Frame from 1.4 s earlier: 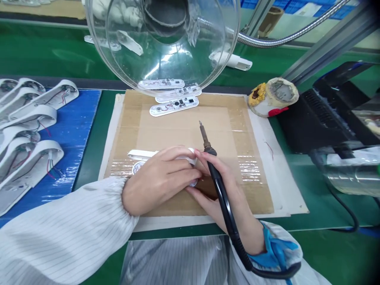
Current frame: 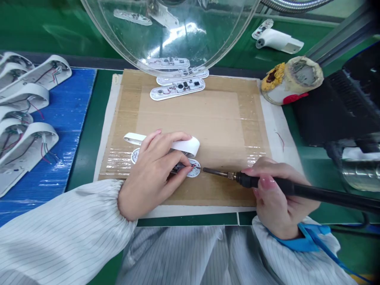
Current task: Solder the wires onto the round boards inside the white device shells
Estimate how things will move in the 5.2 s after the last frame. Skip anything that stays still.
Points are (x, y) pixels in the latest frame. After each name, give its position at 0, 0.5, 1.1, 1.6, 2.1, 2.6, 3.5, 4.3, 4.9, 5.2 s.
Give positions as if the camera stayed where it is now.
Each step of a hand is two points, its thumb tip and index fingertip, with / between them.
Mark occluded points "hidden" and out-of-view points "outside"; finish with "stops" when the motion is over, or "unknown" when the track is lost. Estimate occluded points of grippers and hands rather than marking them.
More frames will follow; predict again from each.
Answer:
black soldering iron: (276, 185) (278, 188) (281, 191) (275, 191) (275, 192) (277, 192) (281, 191) (313, 138) (267, 150) (274, 151)
white oval circuit board: (166, 163) (165, 163) (165, 163) (165, 162) (165, 163) (165, 162) (165, 162) (60, 7) outside outside
white oval circuit board: (178, 89) (178, 89) (178, 89) (178, 89) (178, 89) (178, 89) (178, 89) (178, 89) (178, 89) (194, 117)
white oval circuit board: (182, 76) (182, 76) (182, 76) (182, 76) (182, 76) (182, 76) (182, 76) (182, 76) (188, 93) (202, 102)
white oval circuit board: (165, 63) (165, 63) (165, 63) (165, 63) (165, 63) (165, 63) (165, 63) (165, 63) (164, 67) (178, 78)
left hand: (187, 163)/(188, 168) (187, 164)/(188, 168) (187, 165)/(189, 172) (186, 165)/(188, 171) (188, 166)/(189, 172) (187, 167)/(188, 173) (187, 166)/(189, 172) outside (170, 105)/(178, 84) (176, 122)/(190, 95)

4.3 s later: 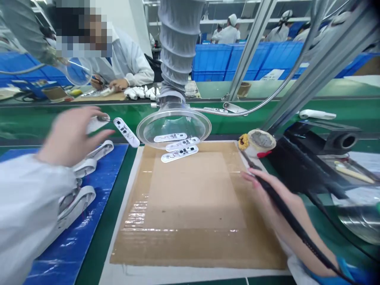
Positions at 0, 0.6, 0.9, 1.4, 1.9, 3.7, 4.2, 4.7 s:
black soldering iron: (270, 192) (252, 201) (256, 202) (261, 206) (272, 203) hidden hidden (227, 213)
white device shell with wires: (95, 123) (146, 107) (146, 107) (146, 107) hidden hidden hidden hidden
white oval circuit board: (126, 132) (143, 114) (143, 114) hidden hidden hidden hidden hidden
white device shell with wires: hidden hidden hidden hidden hidden (195, 256) (170, 261) (140, 255)
white oval circuit board: (179, 154) (179, 154) (192, 176) (186, 179) (190, 179) (200, 203) stops
white oval circuit board: (182, 144) (187, 156) (196, 164) (196, 164) (198, 165) (216, 171) stops
white oval circuit board: (170, 138) (171, 141) (180, 149) (183, 145) (190, 156) (211, 161) stops
left hand: (121, 136)/(117, 122) (175, 166)/(180, 151) (180, 179)/(188, 161) (174, 162)/(182, 152) (188, 183)/(194, 160) (183, 242)/(187, 239) (165, 249)/(170, 251) (140, 202)/(149, 204)
right hand: (255, 185)/(246, 174) (242, 199)/(241, 178) (241, 198)/(240, 179) (246, 197)/(246, 179) (256, 194)/(259, 176) unknown

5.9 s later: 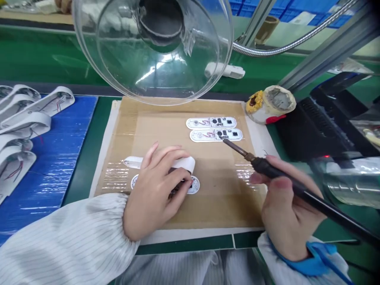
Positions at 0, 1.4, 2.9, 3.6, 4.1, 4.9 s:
black soldering iron: (285, 180) (264, 197) (279, 196) (214, 192) (214, 191) (213, 188)
left hand: (188, 177)/(189, 184) (188, 179)/(188, 183) (190, 178)/(190, 183) (184, 192)/(192, 191) (187, 188)/(192, 191) (182, 183)/(187, 189)
right hand: (268, 175)/(265, 162) (250, 187)/(243, 187) (277, 192)/(264, 182) (189, 193)/(197, 164) stops

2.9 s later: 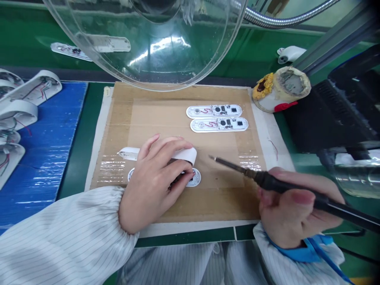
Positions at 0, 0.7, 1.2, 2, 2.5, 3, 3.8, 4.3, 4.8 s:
black soldering iron: (291, 191) (216, 185) (216, 185) (215, 182) (237, 190) (300, 199) (275, 203) (289, 207) (288, 207)
left hand: (190, 171)/(190, 176) (184, 186)/(192, 185) (186, 182)/(193, 185) (181, 176)/(186, 182) (182, 178)/(184, 184) (181, 179)/(185, 185) (186, 177)/(186, 183) (191, 175)/(186, 178) (185, 179)/(186, 184)
right hand: (289, 187)/(273, 176) (189, 187)/(198, 156) (187, 185)/(196, 156) (188, 188)/(197, 157) (200, 188)/(214, 159) (309, 191)/(274, 184) (254, 191)/(244, 190) (284, 196)/(266, 197) (282, 194)/(264, 193)

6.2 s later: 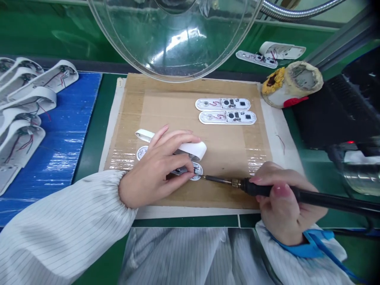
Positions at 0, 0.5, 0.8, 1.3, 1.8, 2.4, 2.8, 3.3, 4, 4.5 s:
black soldering iron: (279, 192) (277, 192) (275, 193) (311, 184) (334, 131) (277, 190) (284, 200) (287, 132) (262, 156) (234, 183)
white device shell with wires: (173, 143) (173, 143) (172, 143) (172, 143) (174, 141) (172, 142) (171, 142) (163, 142) outside outside
white oval circuit board: (170, 163) (170, 163) (170, 163) (170, 163) (170, 161) (169, 162) (168, 161) (165, 167) outside outside
white oval circuit board: (227, 117) (227, 117) (227, 117) (227, 117) (227, 117) (227, 117) (227, 117) (227, 117) (219, 148) (230, 146)
white device shell with wires: (53, 78) (53, 78) (53, 78) (53, 78) (53, 78) (53, 78) (53, 78) (53, 78) (20, 36) (191, 185)
left hand: (190, 168)/(190, 175) (191, 169)/(191, 176) (192, 170)/(191, 175) (191, 169)/(192, 176) (188, 166)/(193, 171) (193, 166)/(193, 171) (193, 164)/(190, 172) (151, 140)/(151, 149) outside/(6, 4) (164, 169)/(179, 164)
right hand: (272, 180)/(255, 184) (268, 180)/(252, 184) (265, 182)/(250, 185) (333, 173)/(298, 177) (313, 120)/(327, 100) (262, 175)/(249, 176) (270, 183)/(253, 182) (250, 133)/(259, 107) (244, 146)/(237, 128) (204, 186)/(212, 153)

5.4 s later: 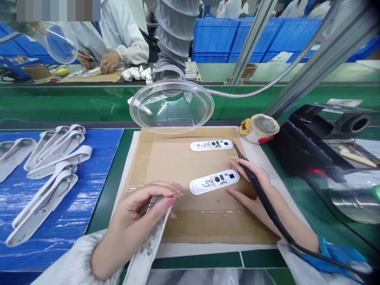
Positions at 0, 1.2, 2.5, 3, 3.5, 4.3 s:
black soldering iron: (256, 187) (268, 207) (255, 208) (258, 208) (242, 206) (220, 203)
white oval circuit board: (214, 181) (175, 195) stops
white device shell with wires: (148, 241) (173, 178) (173, 178) (173, 178) (174, 178) (171, 180)
left hand: (173, 197)/(180, 198) (194, 190)/(196, 196) (194, 191)/(195, 196) (194, 190)/(197, 194) (195, 190)/(196, 195) (198, 201)/(200, 202)
right hand: (230, 185)/(236, 160) (262, 195)/(249, 194) (246, 199)/(237, 198) (245, 200)/(237, 198) unknown

